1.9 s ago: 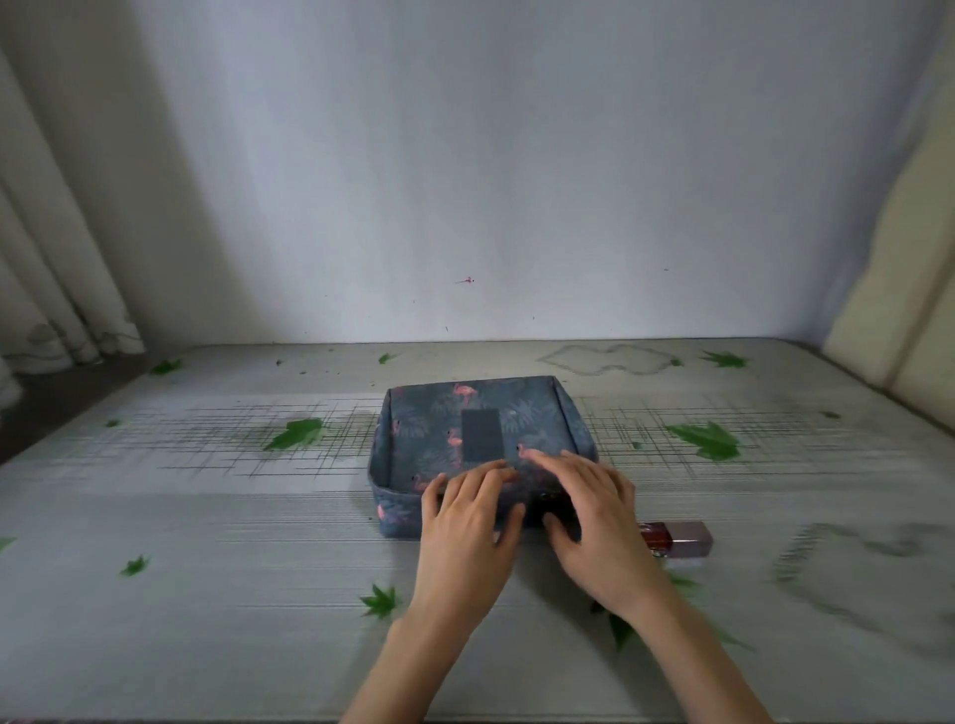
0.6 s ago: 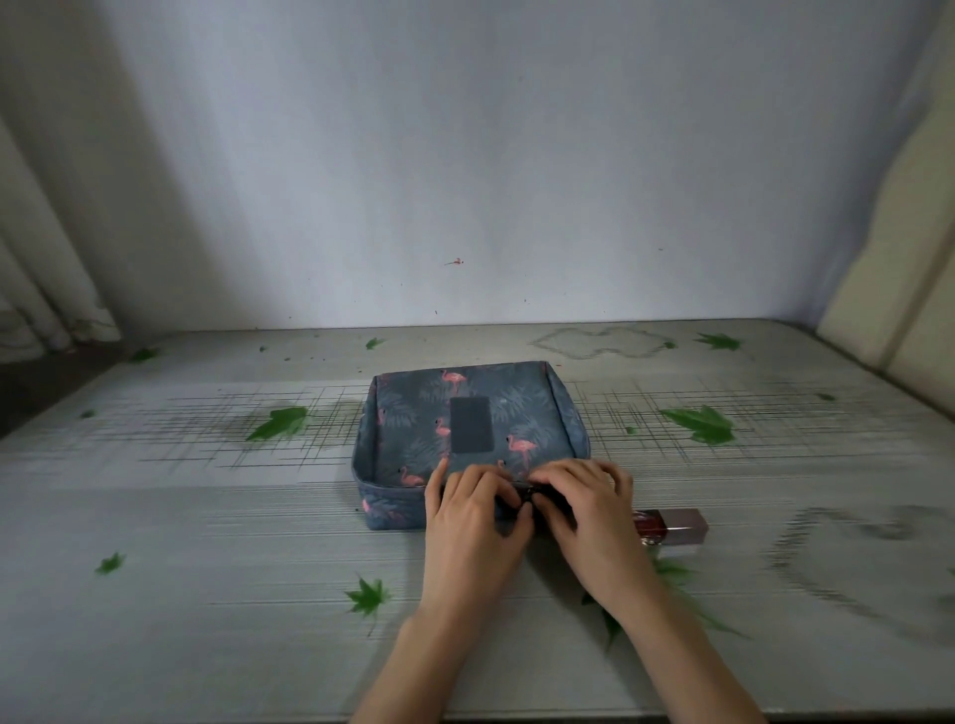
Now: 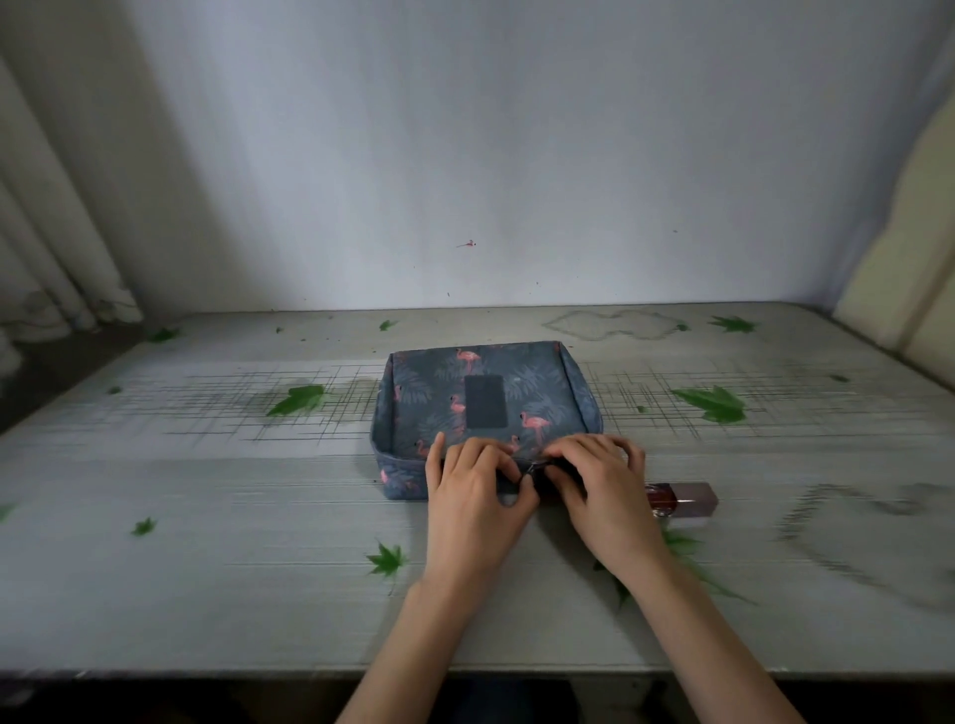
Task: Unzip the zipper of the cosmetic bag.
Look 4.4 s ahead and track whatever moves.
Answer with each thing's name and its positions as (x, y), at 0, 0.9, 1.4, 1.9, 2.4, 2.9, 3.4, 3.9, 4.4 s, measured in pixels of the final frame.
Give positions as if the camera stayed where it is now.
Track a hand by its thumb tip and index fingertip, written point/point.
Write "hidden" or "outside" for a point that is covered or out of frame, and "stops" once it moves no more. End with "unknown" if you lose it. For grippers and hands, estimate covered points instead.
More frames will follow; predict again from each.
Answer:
blue-gray flamingo-print cosmetic bag: (486, 415) (486, 418) (483, 418) (480, 417) (480, 420) (482, 419) (482, 420) (487, 419) (463, 422)
left hand: (527, 476)/(512, 479) (469, 482)/(456, 488) (458, 485)/(446, 488) (456, 489)/(445, 489) (408, 480)/(395, 487) (372, 467)/(362, 473) (357, 376)/(372, 388) (359, 352)/(413, 376) (336, 366)/(388, 391)
right hand: (550, 475)/(542, 463) (545, 471)/(541, 463) (510, 477)/(506, 459) (471, 476)/(461, 466) (464, 478)/(464, 474) (461, 478)/(467, 474) (488, 475)/(486, 474) (500, 477)/(493, 486) (523, 447)/(525, 435)

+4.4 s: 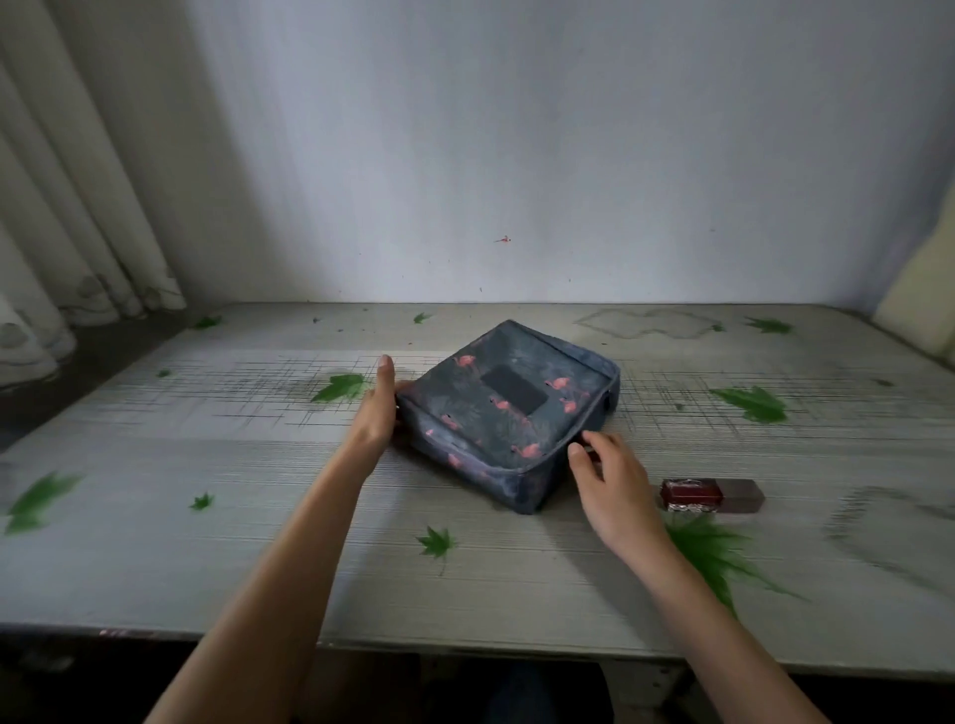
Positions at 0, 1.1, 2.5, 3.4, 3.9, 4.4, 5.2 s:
left hand: (385, 353)/(431, 380) (478, 395)/(471, 384) (584, 473)/(574, 457) (587, 462)/(576, 454) (566, 455)/(551, 461) (505, 458)/(492, 462) (513, 465)/(503, 465)
right hand: (569, 437)/(568, 427) (592, 406)/(590, 428) (586, 425)/(581, 439) (585, 424)/(584, 443) (584, 430)/(587, 444) (593, 430)/(597, 449) (537, 448)/(531, 437)

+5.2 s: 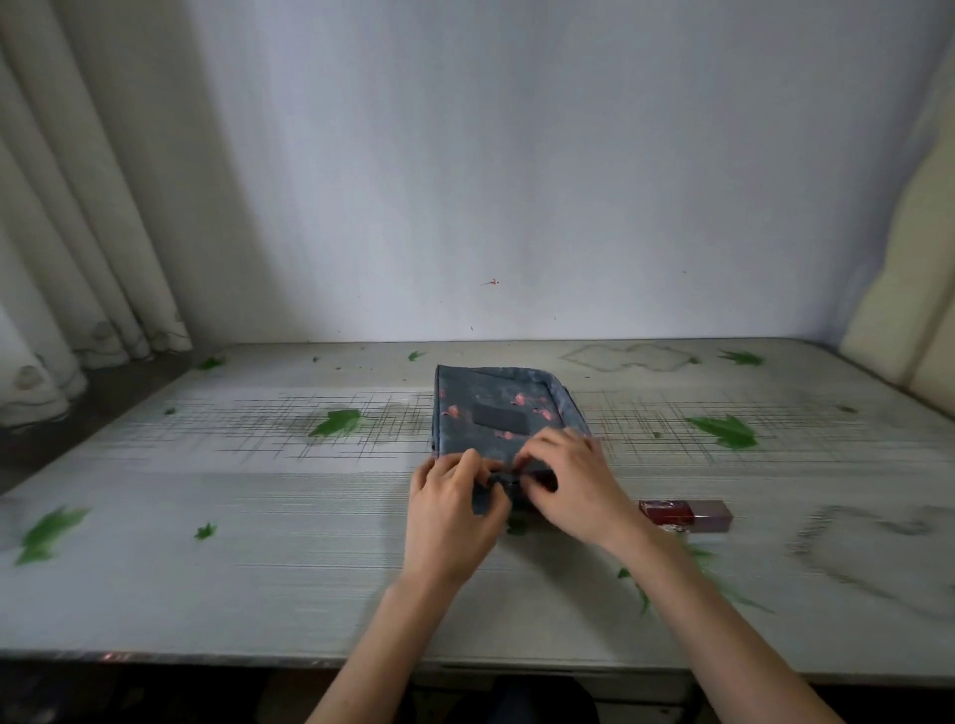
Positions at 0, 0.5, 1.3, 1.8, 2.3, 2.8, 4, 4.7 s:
left hand: (496, 489)/(487, 489) (504, 492)/(493, 493) (464, 486)/(464, 493) (455, 475)/(452, 483) (451, 449)/(442, 454) (496, 452)/(469, 429) (455, 472)/(427, 433) (401, 466)/(424, 422)
right hand: (520, 474)/(514, 463) (532, 483)/(521, 474) (485, 497)/(493, 465) (485, 484)/(494, 476) (479, 490)/(497, 480) (577, 402)/(584, 383) (496, 472)/(489, 462) (586, 417)/(584, 396)

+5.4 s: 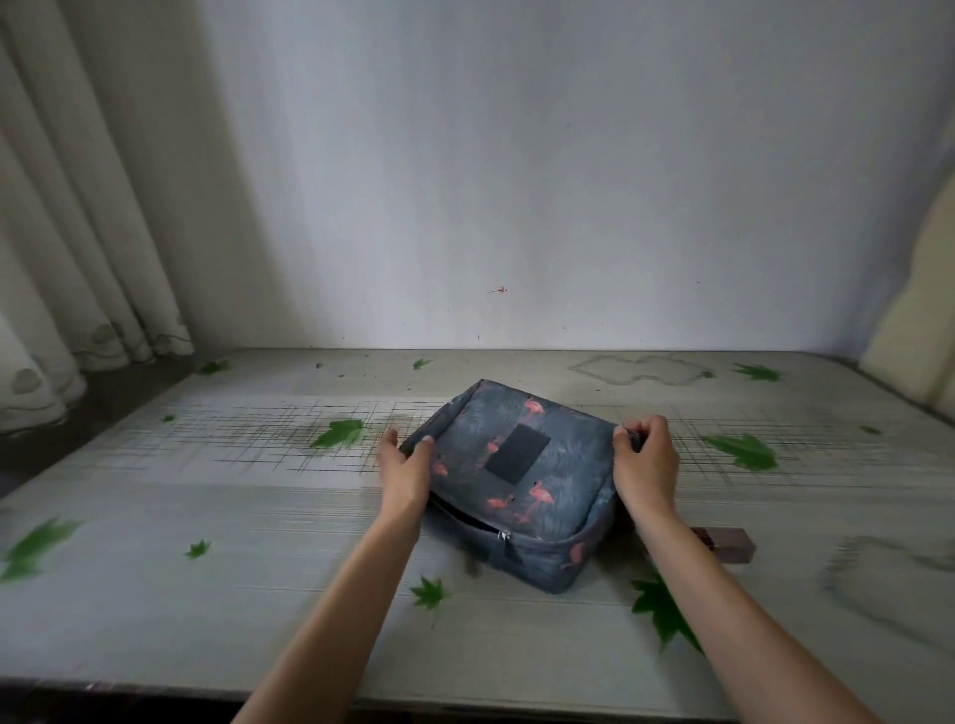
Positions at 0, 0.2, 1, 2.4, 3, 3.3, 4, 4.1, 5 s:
blue-gray flamingo-print cosmetic bag: (518, 475) (524, 464) (525, 463) (526, 457) (524, 462) (522, 463) (518, 462) (519, 461) (509, 464)
left hand: (430, 438)/(399, 430) (466, 456)/(434, 440) (444, 460)/(438, 435) (435, 483)/(456, 476) (421, 490)/(451, 487) (417, 491)/(447, 486) (415, 493)/(442, 487) (416, 490)/(444, 479) (445, 458)/(422, 432)
right hand: (620, 426)/(625, 431) (631, 429)/(635, 428) (524, 482)/(519, 480) (448, 487)/(452, 482) (498, 530)/(503, 528) (516, 535)/(524, 533) (559, 527)/(563, 523) (557, 516)/(556, 503) (571, 467)/(580, 488)

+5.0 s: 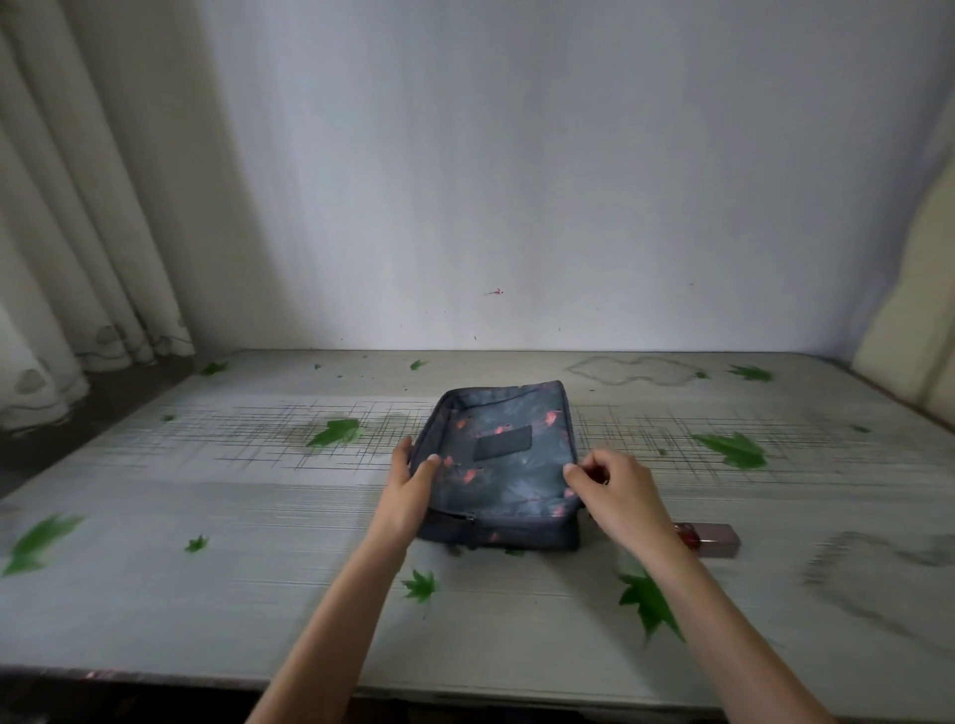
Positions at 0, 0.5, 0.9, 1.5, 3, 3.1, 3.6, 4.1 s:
left hand: (437, 455)/(415, 430) (462, 504)/(470, 498) (461, 518)/(457, 522) (455, 513)/(457, 518) (564, 509)/(557, 505) (565, 510)/(558, 506) (565, 510)/(560, 509) (562, 486)/(559, 481)
right hand: (560, 464)/(569, 484) (475, 521)/(491, 536) (463, 521)/(477, 527) (542, 532)/(562, 550) (591, 508)/(598, 512) (592, 498)/(598, 499) (589, 472)/(593, 475) (591, 470)/(583, 450)

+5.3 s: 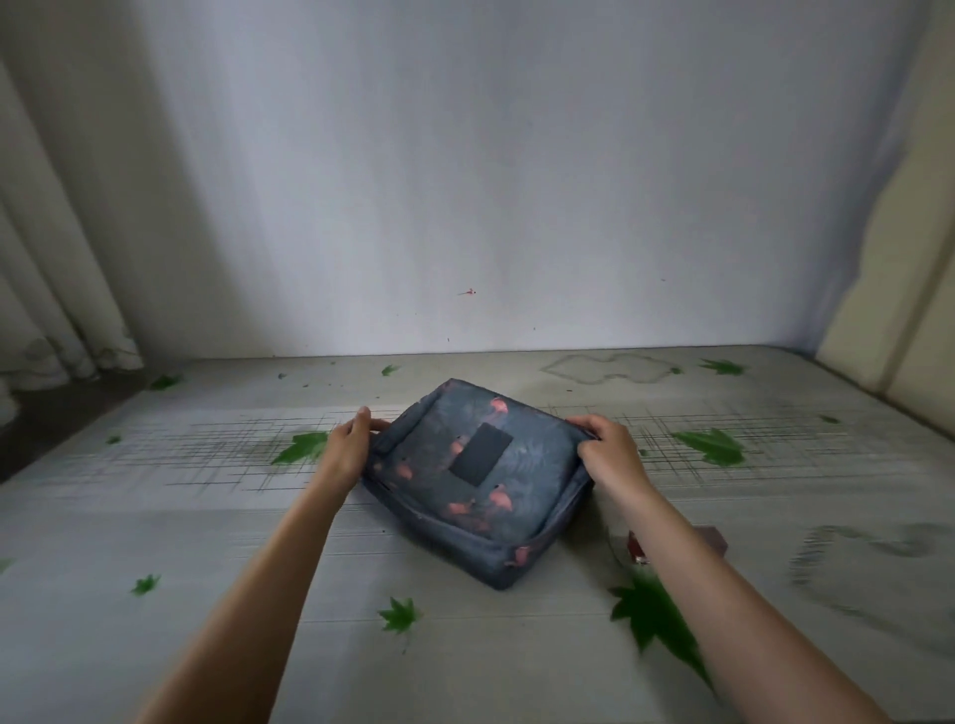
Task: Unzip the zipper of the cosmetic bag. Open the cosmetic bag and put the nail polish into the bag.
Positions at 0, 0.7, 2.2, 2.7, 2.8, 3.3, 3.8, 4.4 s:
blue-gray flamingo-print cosmetic bag: (480, 473) (491, 475) (500, 475) (499, 476) (499, 474) (495, 459) (498, 481) (500, 484)
left hand: (365, 405)/(392, 427) (391, 417)/(426, 431) (410, 459)/(393, 421) (400, 434)/(409, 408) (401, 415)/(407, 398) (410, 376)/(406, 393) (416, 416)/(404, 412) (421, 418)/(399, 407)
right hand: (585, 452)/(561, 424) (564, 456)/(591, 430) (597, 451)/(552, 412) (570, 425)/(556, 410) (562, 412)/(560, 400) (547, 373)/(555, 372) (543, 410)/(555, 394) (542, 417)/(554, 398)

